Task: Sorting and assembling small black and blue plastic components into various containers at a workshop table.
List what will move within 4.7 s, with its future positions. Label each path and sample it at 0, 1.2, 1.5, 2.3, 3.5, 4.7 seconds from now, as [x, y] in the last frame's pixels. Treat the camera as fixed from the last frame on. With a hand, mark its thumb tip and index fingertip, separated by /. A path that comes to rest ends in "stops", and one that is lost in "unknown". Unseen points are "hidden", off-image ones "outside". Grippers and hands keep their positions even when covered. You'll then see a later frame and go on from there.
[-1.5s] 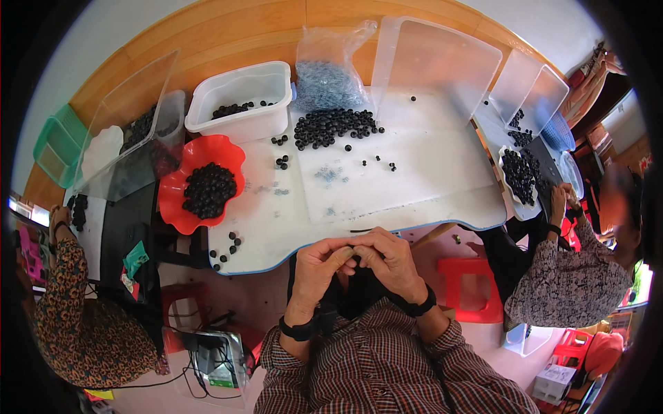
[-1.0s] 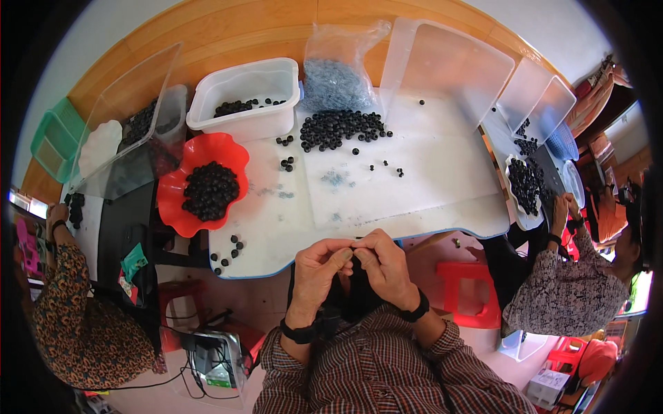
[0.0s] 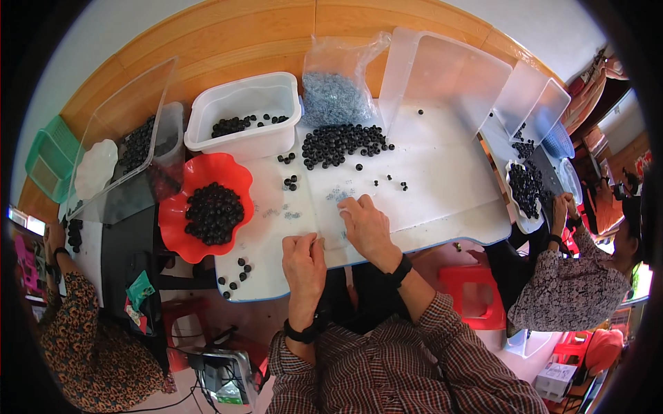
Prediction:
black round plastic shell: hidden hidden hidden hidden [358, 181] [362, 231]
left hand: [318, 241]/[315, 235] [314, 216]/[309, 208] [313, 212]/[309, 209] [369, 204]/[370, 210] [352, 178]/[357, 171] [356, 235]/[359, 219]
right hand: [346, 213]/[345, 207] [352, 218]/[352, 214] [351, 219]/[352, 214] [378, 210]/[377, 205] [374, 212]/[378, 211] [385, 234]/[385, 230]

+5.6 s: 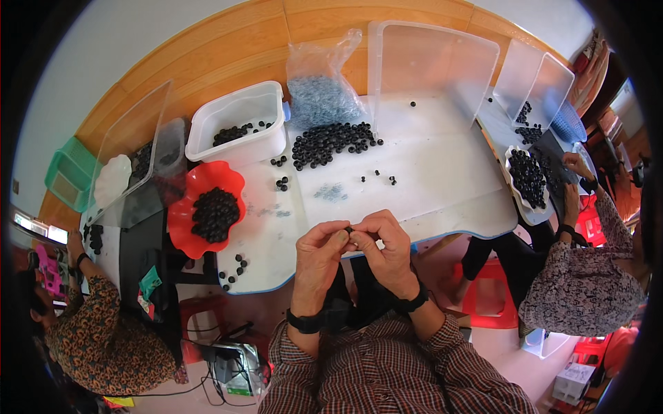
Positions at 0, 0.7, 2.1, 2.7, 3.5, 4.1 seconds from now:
small black plastic insert: [394, 182] [394, 182] [389, 189] [366, 223] [351, 234] [350, 238]
right hand: [357, 232]/[359, 229] [371, 215]/[372, 213] [392, 192]/[391, 188] [370, 227]/[370, 220] [357, 238]/[357, 232] [357, 242]/[355, 233]

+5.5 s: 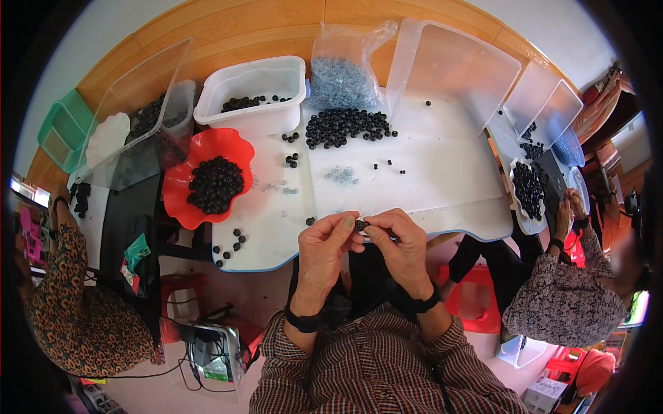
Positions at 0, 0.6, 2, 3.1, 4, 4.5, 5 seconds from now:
left hand: [349, 220]/[356, 214] [349, 222]/[355, 217] [338, 227]/[343, 224] [270, 116]/[274, 116] [322, 205]/[325, 203] [338, 205]/[342, 207] [353, 182]/[351, 186]
right hand: [371, 229]/[370, 220] [367, 232]/[368, 223] [363, 234]/[360, 226] [365, 206]/[363, 202] [347, 192]/[352, 190] [348, 212]/[351, 209] [364, 201]/[365, 202]

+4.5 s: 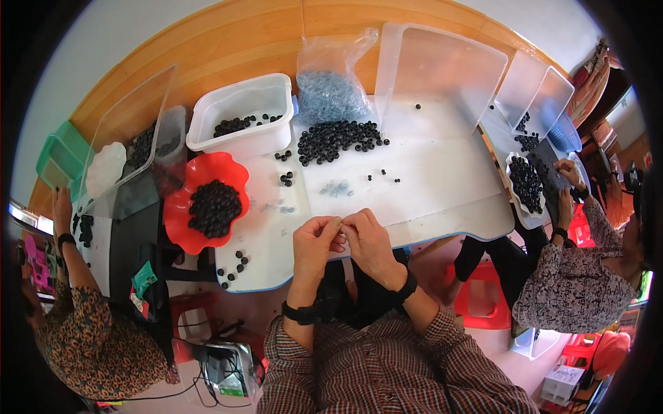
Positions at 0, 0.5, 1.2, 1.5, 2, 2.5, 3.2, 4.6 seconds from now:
black round plastic shell: hidden hidden [321, 163] [331, 176] [353, 207] [356, 215] [356, 234] [355, 234]
left hand: [336, 220]/[339, 221] [348, 195]/[347, 200] [325, 167]/[317, 165] [335, 171]/[335, 171] [345, 205]/[354, 199] [348, 212]/[356, 206] [349, 231]/[358, 225] [347, 231]/[357, 225]
right hand: [345, 227]/[348, 223] [360, 214]/[362, 214] [365, 219]/[369, 219] [370, 217]/[375, 218] [367, 218]/[370, 218] [365, 221]/[368, 220] [362, 235]/[366, 235] [403, 198]/[398, 191]

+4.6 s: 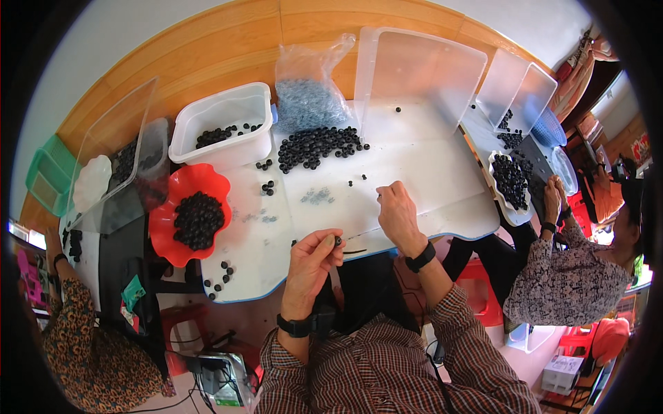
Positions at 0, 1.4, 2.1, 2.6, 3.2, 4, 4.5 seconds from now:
small black plastic insert: [378, 194] [343, 235] [342, 235] [343, 233] [342, 238] stops
right hand: [385, 201]/[380, 194] [349, 240]/[347, 231] [348, 238]/[346, 230] [348, 238]/[347, 232] [348, 240]/[348, 234] stops

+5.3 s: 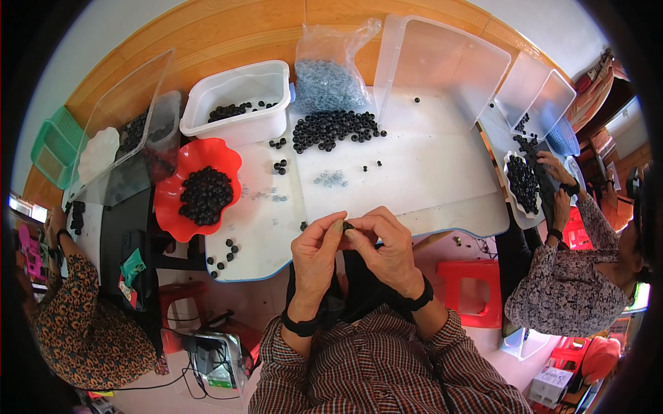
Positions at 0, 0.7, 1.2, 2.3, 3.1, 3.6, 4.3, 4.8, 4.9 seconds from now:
black round plastic shell: [346, 226] hidden hidden [343, 231] [344, 230] [329, 228] [324, 228] [320, 232] [319, 232]
small black plastic insert: [350, 227] hidden hidden [347, 231] [356, 226] [355, 205] [349, 203] hidden hidden
left hand: [339, 224]/[344, 215] [348, 229]/[348, 218] [340, 227]/[346, 216] [335, 225]/[346, 219] [337, 227]/[343, 218] [322, 227]/[328, 219] [316, 228]/[325, 218] [310, 230]/[319, 221] [310, 230]/[319, 221]
right hand: [354, 232]/[355, 224] [353, 234]/[355, 227] [351, 236]/[353, 225] [353, 235]/[351, 225] [358, 233]/[359, 227] [359, 208]/[361, 205] [355, 202]/[355, 199] [353, 193]/[351, 187] [352, 193]/[352, 187]

